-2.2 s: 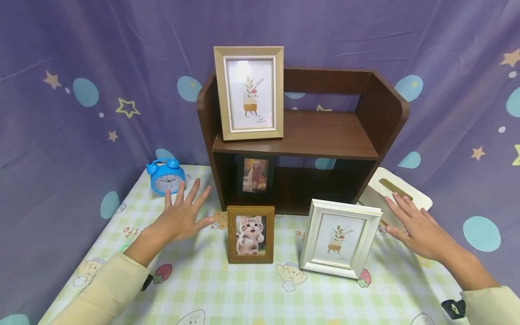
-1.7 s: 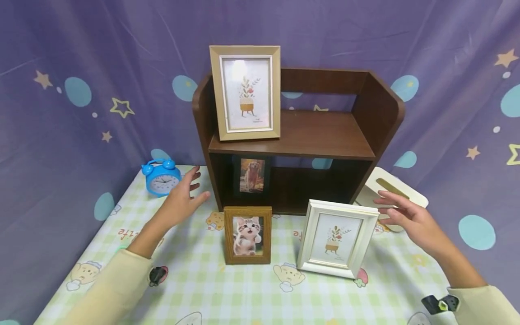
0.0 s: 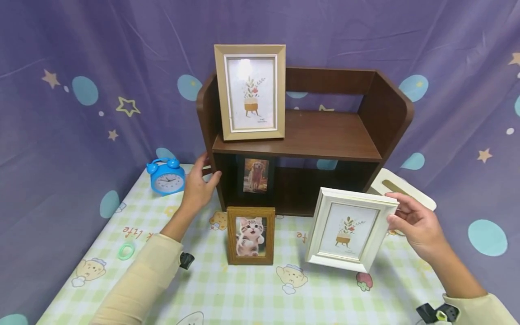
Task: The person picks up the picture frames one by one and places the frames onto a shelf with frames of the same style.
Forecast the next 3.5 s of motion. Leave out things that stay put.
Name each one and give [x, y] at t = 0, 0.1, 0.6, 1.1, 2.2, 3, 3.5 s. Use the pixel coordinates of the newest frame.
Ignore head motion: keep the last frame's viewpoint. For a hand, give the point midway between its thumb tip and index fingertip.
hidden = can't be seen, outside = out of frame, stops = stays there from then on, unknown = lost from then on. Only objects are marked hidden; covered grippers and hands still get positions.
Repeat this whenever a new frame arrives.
white picture frame with plant print: [350, 229] [352, 226] [366, 201] [384, 131] [351, 87] [343, 95] [343, 95]
right hand: [379, 208] [383, 204] [408, 170] [445, 92] [386, 51] [374, 61] [375, 59]

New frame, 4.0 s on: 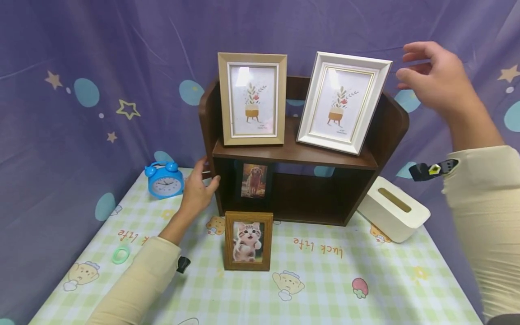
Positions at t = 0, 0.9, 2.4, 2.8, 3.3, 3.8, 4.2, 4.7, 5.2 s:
brown picture frame with kitten photo: [248, 241] [248, 241] [248, 241] [248, 240] [256, 236] [282, 209] [297, 195] [302, 185] [305, 185]

